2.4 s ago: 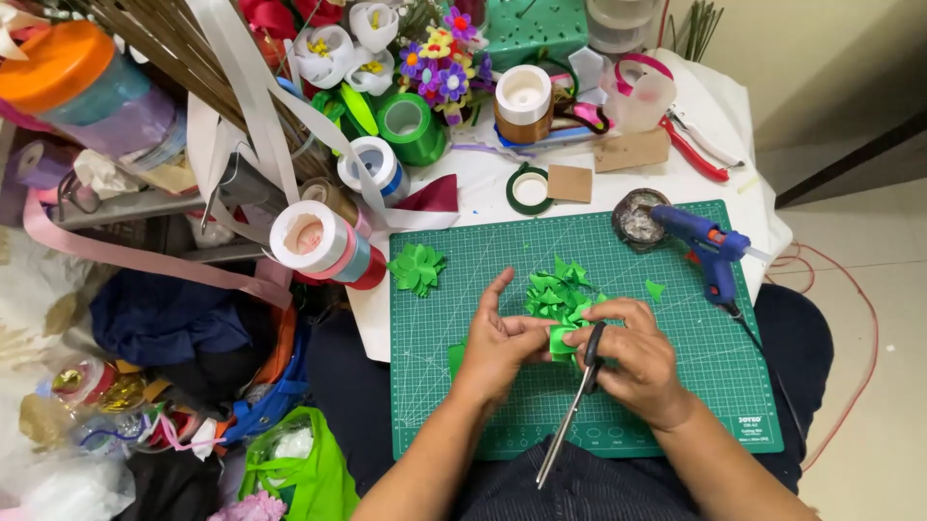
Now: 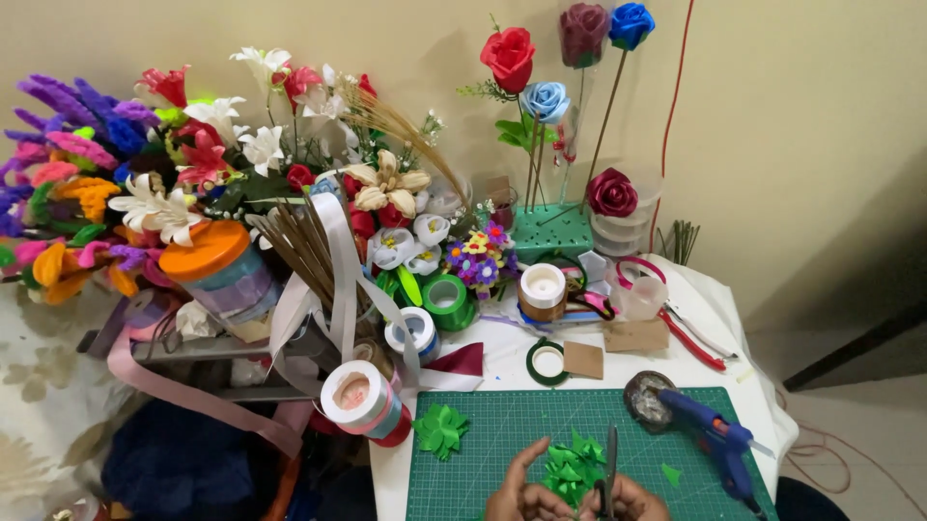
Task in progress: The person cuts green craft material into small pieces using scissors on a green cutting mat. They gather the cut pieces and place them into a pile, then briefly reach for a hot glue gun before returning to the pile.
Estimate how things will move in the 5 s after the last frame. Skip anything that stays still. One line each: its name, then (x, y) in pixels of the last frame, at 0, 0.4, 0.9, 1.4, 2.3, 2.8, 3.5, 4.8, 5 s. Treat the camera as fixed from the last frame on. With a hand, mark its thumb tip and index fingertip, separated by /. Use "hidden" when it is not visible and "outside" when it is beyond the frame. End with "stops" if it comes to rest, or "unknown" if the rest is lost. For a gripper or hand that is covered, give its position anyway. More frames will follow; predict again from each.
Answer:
black-handled scissors: (608, 480) (607, 513) outside outside outside outside outside outside outside
green satin ribbon piece: (575, 514) outside outside (571, 513) outside outside (575, 517) outside outside
right hand: (584, 518)/(593, 505) outside outside outside outside outside outside outside outside

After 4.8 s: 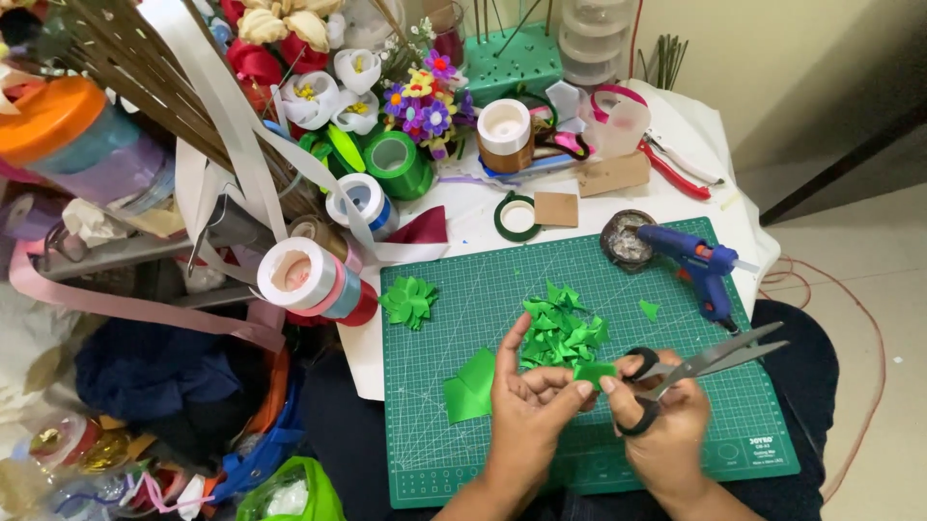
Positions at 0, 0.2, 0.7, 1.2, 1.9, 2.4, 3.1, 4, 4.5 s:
black-handled scissors: (681, 373) (671, 357) (659, 354) (600, 370) (596, 383) (594, 379) stops
green satin ribbon piece: (594, 375) (589, 383) (580, 375) (554, 329) (565, 339) (562, 338) stops
left hand: (587, 385)/(527, 317) (580, 384)/(524, 315) (584, 375)/(536, 325) (554, 334)/(502, 288) (569, 340)/(515, 294) (565, 343)/(514, 292) (554, 339)/(506, 289) (559, 344)/(507, 276) (558, 341)/(504, 286)
right hand: (608, 379)/(626, 372) (602, 383)/(618, 372) (598, 375)/(615, 371) (599, 431)/(584, 403) (592, 442)/(579, 415) (588, 443)/(599, 431) stops

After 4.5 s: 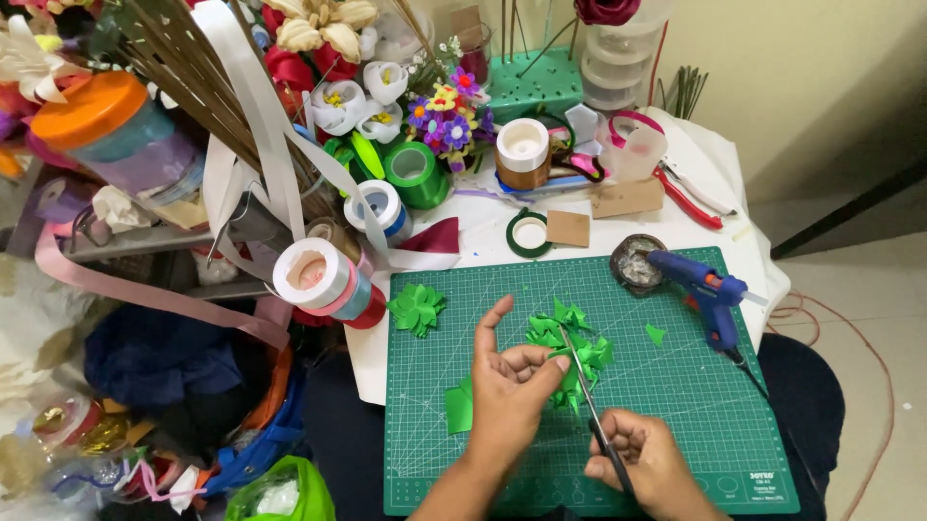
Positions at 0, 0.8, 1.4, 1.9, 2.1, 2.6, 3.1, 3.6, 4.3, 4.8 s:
black-handled scissors: (588, 399) (588, 412) (587, 413) (585, 401) (609, 384) (603, 376) (669, 369) (653, 373) (580, 395) (582, 394)
green satin ribbon piece: (561, 357) (559, 365) (558, 368) (554, 357) (547, 348) (579, 425) (582, 398) (579, 394) (558, 359) (559, 357)
left hand: (563, 361)/(512, 302) (563, 372)/(541, 289) (559, 379)/(555, 281) (555, 362)/(552, 282) (558, 354)/(540, 277) (577, 420)/(571, 326) (577, 433)/(526, 325) (575, 391)/(524, 321) (554, 353)/(492, 307) (556, 354)/(494, 305)
right hand: (580, 465)/(599, 455) (585, 472)/(607, 463) (582, 473)/(603, 464) (581, 451)/(610, 453) (594, 419)/(597, 427) (585, 417)/(580, 421) (603, 402)/(618, 397) (598, 405)/(612, 397) (567, 451)/(575, 438) (571, 448)/(584, 440)

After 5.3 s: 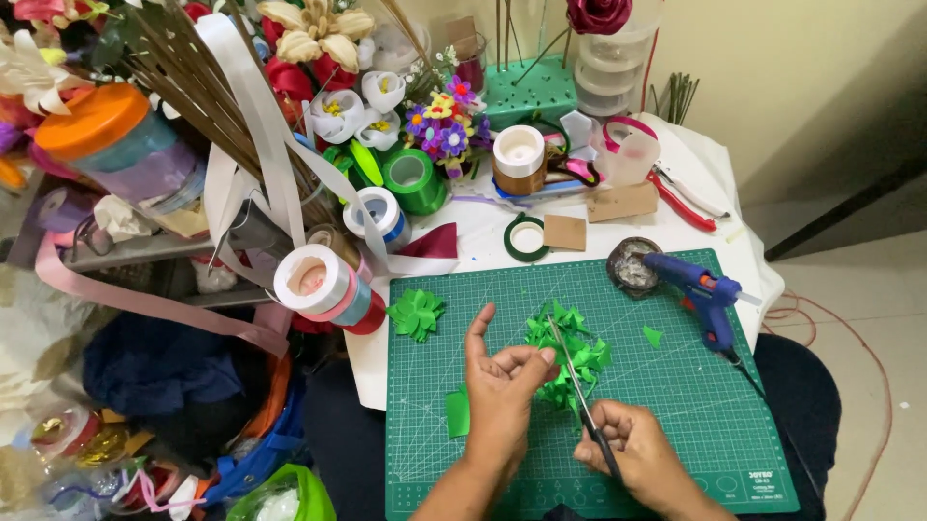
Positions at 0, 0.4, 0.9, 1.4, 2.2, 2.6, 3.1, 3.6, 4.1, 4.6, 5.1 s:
black-handled scissors: (581, 395) (579, 401) (580, 399) (582, 407) (585, 397) (665, 371) (605, 389) (609, 379) (635, 348) (623, 354) (617, 357)
green satin ribbon piece: (553, 356) (551, 357) (554, 361) (556, 366) (550, 367) (562, 370) (575, 379) (581, 373) (571, 372) (418, 307) (422, 308)
left hand: (547, 354)/(491, 308) (546, 354)/(487, 310) (554, 361)/(491, 306) (555, 365)/(493, 302) (549, 366)/(507, 306) (548, 365)/(555, 355) (568, 384)/(564, 365) (576, 390)/(569, 377) (563, 380)/(558, 392) (410, 310)/(403, 317) (412, 316)/(404, 328)
right hand: (571, 448)/(592, 445) (570, 453)/(594, 448) (576, 459)/(594, 449) (575, 457)/(597, 448) (579, 449)/(596, 443) (593, 400)/(615, 375) (575, 390)/(594, 382) (578, 389)/(598, 382) (584, 388)/(602, 381) (577, 399)/(593, 388) (576, 401)/(592, 392)

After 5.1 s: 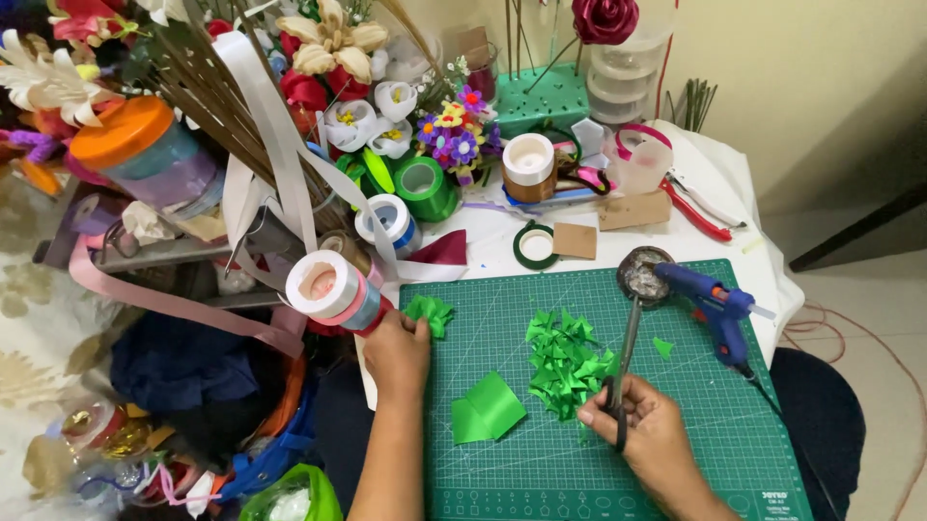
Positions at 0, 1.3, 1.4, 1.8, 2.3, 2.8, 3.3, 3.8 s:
black-handled scissors: (624, 369) (630, 410) (619, 393) (634, 372) (582, 427) (619, 415) (613, 377) (626, 368)
green satin ribbon square: (491, 405) (493, 379) (510, 390) (562, 401) (554, 383) (551, 386) (568, 417) (573, 410)
left hand: (419, 322)/(411, 333) (505, 383)/(489, 361) (525, 396)/(510, 368) (566, 408)/(548, 369) (562, 392)/(535, 349) (563, 399)/(522, 345) (565, 417)/(525, 343) (570, 412)/(521, 346)

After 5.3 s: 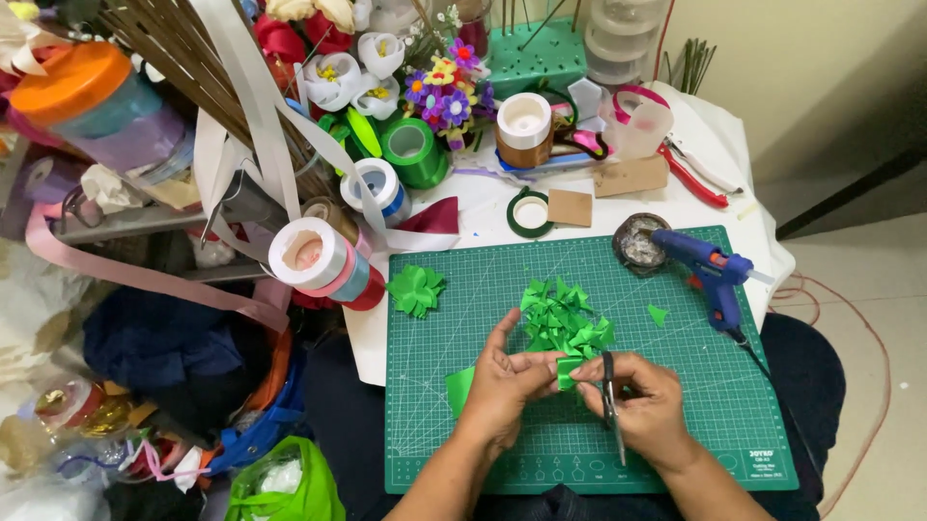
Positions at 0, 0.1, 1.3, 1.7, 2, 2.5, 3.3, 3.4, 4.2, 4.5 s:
black-handled scissors: (611, 402) (612, 404) (642, 352) (632, 335) (627, 346) (585, 396) (582, 394) (582, 393) (584, 382) (640, 336)
left hand: (554, 366)/(516, 315) (553, 365)/(515, 314) (559, 370)/(509, 311) (571, 383)/(529, 314) (578, 384)/(536, 319) (552, 364)/(507, 304) (556, 361)/(501, 300) (556, 361)/(501, 300) (557, 359)/(502, 302) (569, 370)/(515, 309)
right hand: (578, 393)/(589, 379) (578, 393)/(588, 378) (583, 379)/(598, 366) (580, 380)/(596, 368) (582, 378)/(596, 367) (584, 447)/(577, 425) (577, 447)/(590, 445) (576, 445)/(591, 444) (577, 433)/(587, 436) (584, 389)/(597, 370)

